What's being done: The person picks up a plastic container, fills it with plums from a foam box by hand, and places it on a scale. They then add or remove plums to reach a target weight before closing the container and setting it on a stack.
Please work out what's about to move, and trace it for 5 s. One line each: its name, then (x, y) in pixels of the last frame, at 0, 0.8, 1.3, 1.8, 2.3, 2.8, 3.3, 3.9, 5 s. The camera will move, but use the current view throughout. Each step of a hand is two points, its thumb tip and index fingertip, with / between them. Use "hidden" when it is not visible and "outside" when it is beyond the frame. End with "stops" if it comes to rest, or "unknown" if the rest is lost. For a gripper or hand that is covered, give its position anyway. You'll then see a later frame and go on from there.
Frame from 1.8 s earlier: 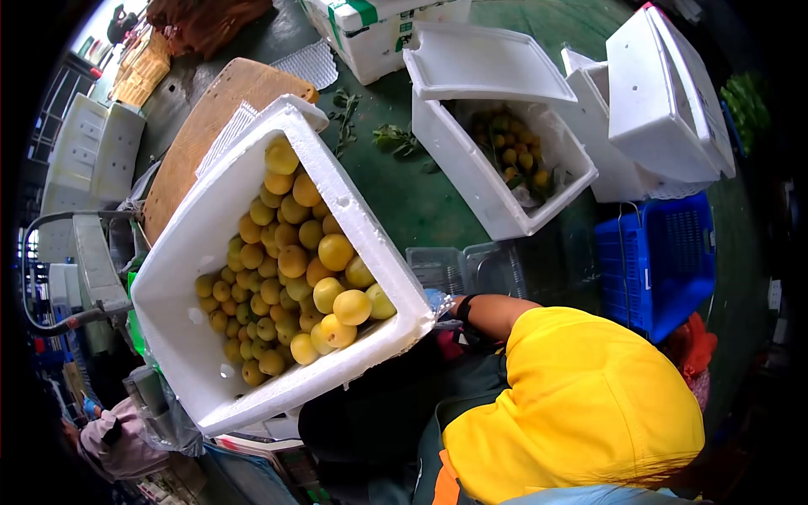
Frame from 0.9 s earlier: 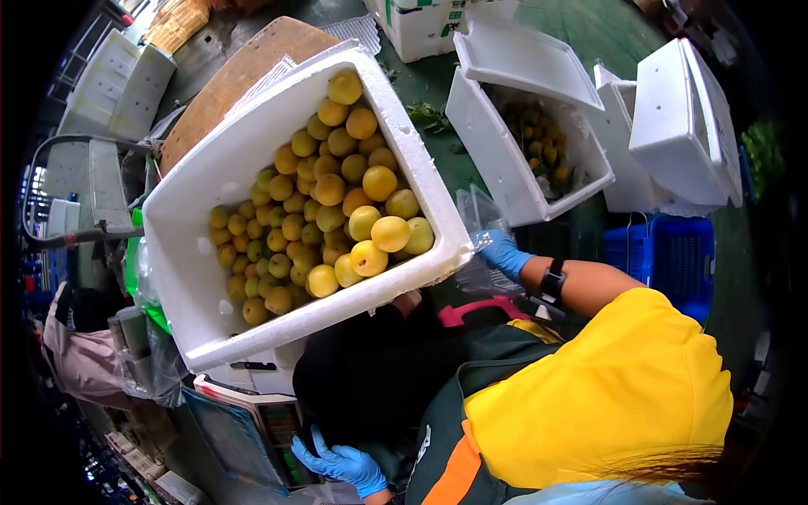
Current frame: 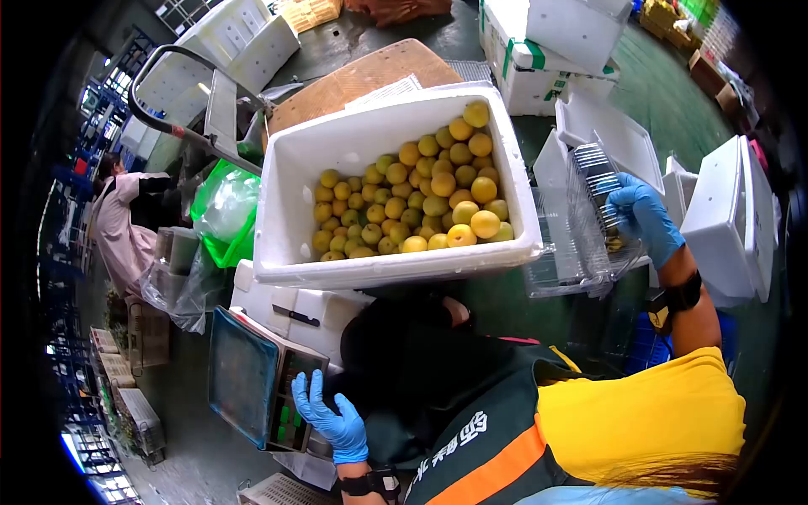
clear plastic clamshell container: (583, 227) (589, 281) (661, 230) (393, 226) (327, 359) (370, 357) (382, 358) (386, 356) (388, 353)
clear plastic clamshell container: hidden (570, 290) (563, 317) (504, 295) stops
pair of yellow plums: hidden hidden hidden hidden hidden (371, 255) (391, 372) (374, 398) (374, 399)
pair of yellow plums: hidden hidden hidden hidden hidden hidden hidden (359, 178) (385, 376)
left hand: (334, 398)/(316, 374) (539, 333)/(565, 309) (532, 351)/(527, 346) (335, 352)/(351, 286) (325, 412)/(288, 376) (346, 418)/(326, 376) (352, 406)/(338, 373) stops
right hand: (612, 196)/(603, 186) (632, 256)/(621, 247) (713, 188)/(702, 183) (585, 231)/(564, 223) (446, 214)/(421, 197) (365, 273)/(342, 265) (403, 179)/(383, 160) (360, 181)/(342, 172) (383, 207)/(351, 196)

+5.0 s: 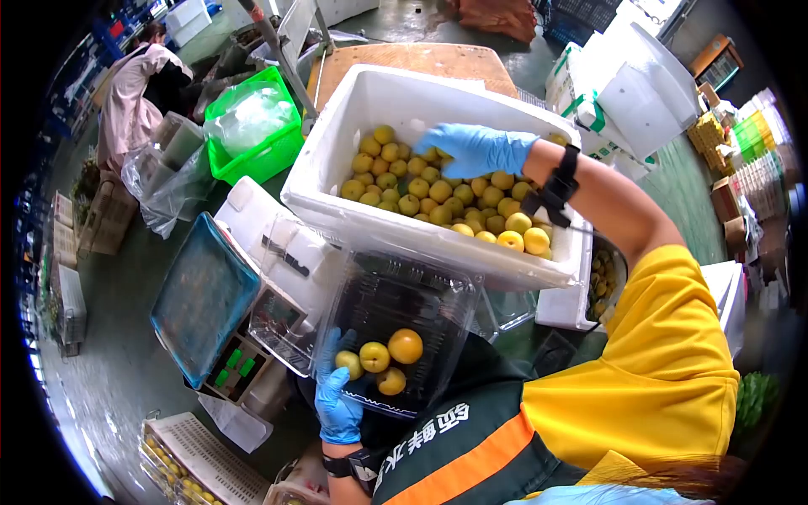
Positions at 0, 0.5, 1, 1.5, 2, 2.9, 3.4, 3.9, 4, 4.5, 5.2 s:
clear plastic clamshell container: (381, 328) (379, 323) (379, 329) (378, 337) (385, 339) (372, 346) (368, 340) (374, 342) (375, 340) (387, 334) (381, 338)
pair of yellow plums: (390, 351) (397, 361) (396, 364) (397, 371) (397, 367) (394, 369) hidden hidden hidden hidden hidden
handful of yellow plums: hidden hidden (496, 171) (409, 335) (389, 330) (385, 335) (382, 333) (386, 330) stops
handful of yellow plums: hidden hidden hidden hidden (525, 173) (453, 283) (420, 302) (428, 306) (429, 306) (433, 318) (429, 319)
right hand: (453, 182)/(423, 158) (486, 185)/(478, 175) (479, 175)/(466, 166) (406, 334)/(370, 321) (531, 178)/(502, 168) (472, 283)/(426, 282) (412, 388)/(416, 373) (403, 393)/(381, 378) (404, 393)/(384, 376) (465, 177)/(453, 150) (484, 196)/(478, 172)

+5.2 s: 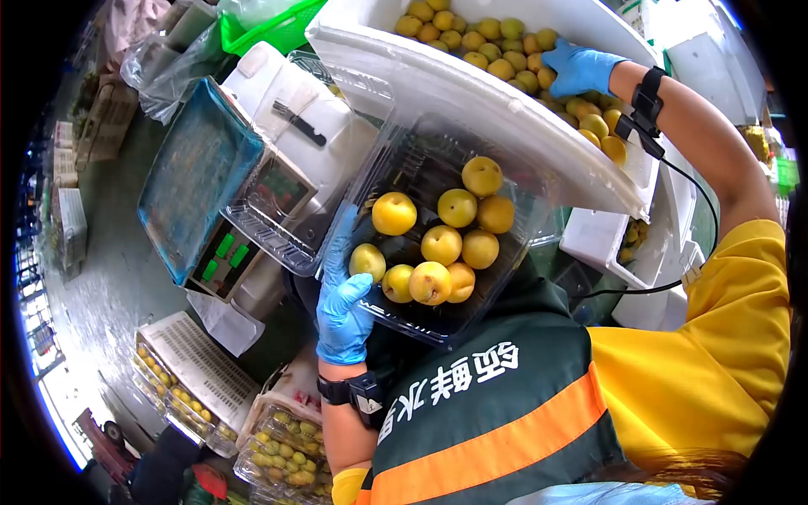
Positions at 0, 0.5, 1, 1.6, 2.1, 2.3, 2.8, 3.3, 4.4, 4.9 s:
blemished yellow plum: (431, 283) (430, 283) (431, 284) (431, 285) (427, 288) (425, 302) (409, 273) (408, 264) (414, 270) (416, 269)
handful of yellow plums: hidden hidden (545, 63) (559, 158) (435, 178) (437, 172) (440, 166) (437, 174) hidden hidden
handful of yellow plums: hidden hidden hidden hidden hidden hidden hidden (597, 141) (430, 240) (434, 256)
right hand: (555, 90)/(549, 64) (545, 81)/(546, 61) (539, 80)/(541, 56) (607, 112)/(510, 116) (448, 295)/(417, 260) (441, 311)/(414, 275) (483, 281)/(447, 214) (602, 155)/(572, 129) (463, 265)/(411, 242) (595, 165)/(560, 121)

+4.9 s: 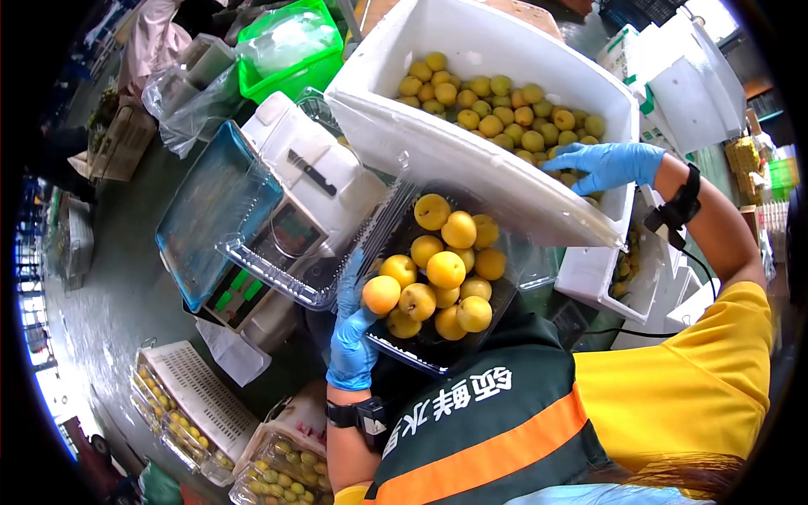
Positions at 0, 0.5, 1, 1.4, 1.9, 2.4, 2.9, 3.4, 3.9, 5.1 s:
clear plastic clamshell container: (414, 268) (416, 273) (420, 272) (432, 269) (425, 266) (426, 266) (425, 270) (420, 273) (422, 267) (428, 272)
pair of yellow-green plums: hidden hidden (566, 180) (599, 180) (486, 264) (491, 263) (490, 264) hidden hidden hidden
handful of yellow-green plums: hidden hidden hidden hidden hidden (543, 142) (553, 121) (452, 246) stops
left hand: (380, 301)/(361, 251) (391, 319)/(362, 255) (372, 309)/(367, 258) (386, 310)/(368, 255) (379, 313)/(362, 265) (384, 310)/(366, 259) (381, 310)/(364, 257) (379, 311)/(365, 256) (366, 301)/(364, 258) (387, 312)/(358, 248)
right hand: (575, 206)/(544, 169) (578, 205)/(551, 180) (572, 193)/(556, 175) (605, 161)/(569, 151) (520, 207)/(510, 169) (566, 163)/(522, 139) (564, 142)/(531, 101) (485, 249)/(414, 205) (454, 349)/(431, 351) (556, 190)/(537, 168)

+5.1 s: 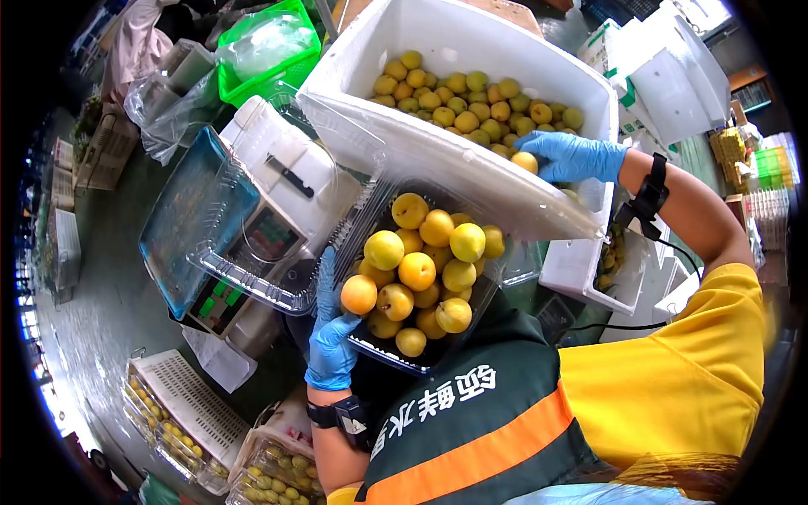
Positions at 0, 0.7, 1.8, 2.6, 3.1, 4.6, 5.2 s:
clear plastic clamshell container: (404, 271) (401, 272) (297, 300) (185, 227) stops
blemished yellow plum: (395, 302) (393, 302) (284, 327) hidden hidden hidden hidden
handful of yellow-green plums: (425, 246) (423, 246) (304, 254) hidden hidden hidden hidden
yellow plum: (524, 163) hidden (316, 355) hidden hidden hidden hidden
left hand: (363, 312)/(333, 250) (361, 311)/(333, 253) (231, 328)/(222, 280) (140, 282)/(146, 276) (146, 282)/(135, 267) (459, 265)/(449, 212) (336, 276)/(333, 253)
right hand: (533, 184)/(513, 163) (455, 161)/(450, 159) (364, 226)/(341, 200) (272, 93)/(251, 69) (511, 164)/(489, 158) (484, 274)/(443, 223) (523, 92)/(510, 79)

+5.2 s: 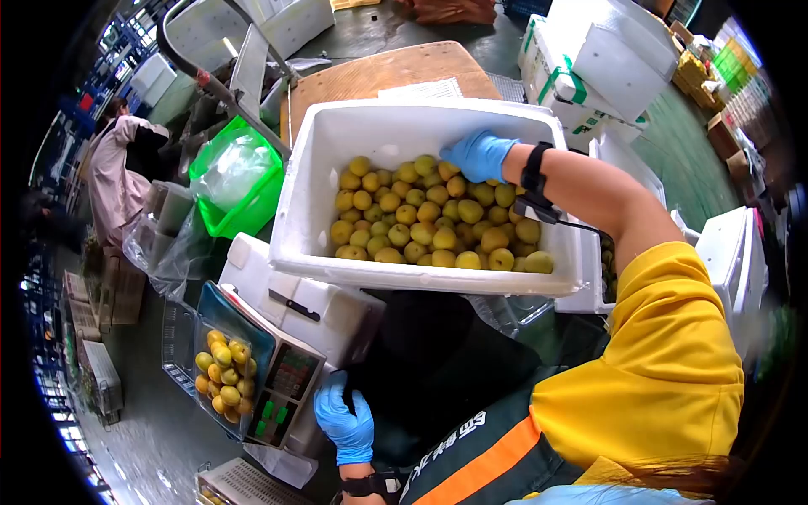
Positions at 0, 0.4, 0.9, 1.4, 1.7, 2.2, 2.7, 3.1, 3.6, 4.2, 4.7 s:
clear plastic clamshell container: (221, 369) (221, 369) (221, 369) (221, 369) (221, 369) (221, 369) (228, 341) (226, 340) (234, 371) outside outside
yellow plum: hidden (409, 260) (340, 420) (210, 395) (211, 398) hidden hidden hidden hidden hidden hidden
left hand: (352, 393)/(344, 378) (355, 391)/(325, 366) (343, 443)/(301, 414) (199, 405)/(189, 394) (161, 400)/(164, 393) (185, 416)/(178, 403) (238, 416)/(239, 415) (236, 417)/(240, 415) (250, 462)/(249, 456) outside outside
right hand: (466, 161)/(452, 151) (395, 246)/(389, 280) (321, 387)/(322, 407) (327, 372)/(322, 371) (324, 373)/(319, 372) (250, 336)/(253, 328) (252, 322)/(263, 324) (256, 316)/(264, 324) (227, 338)/(229, 340) outside (403, 450)/(372, 430)

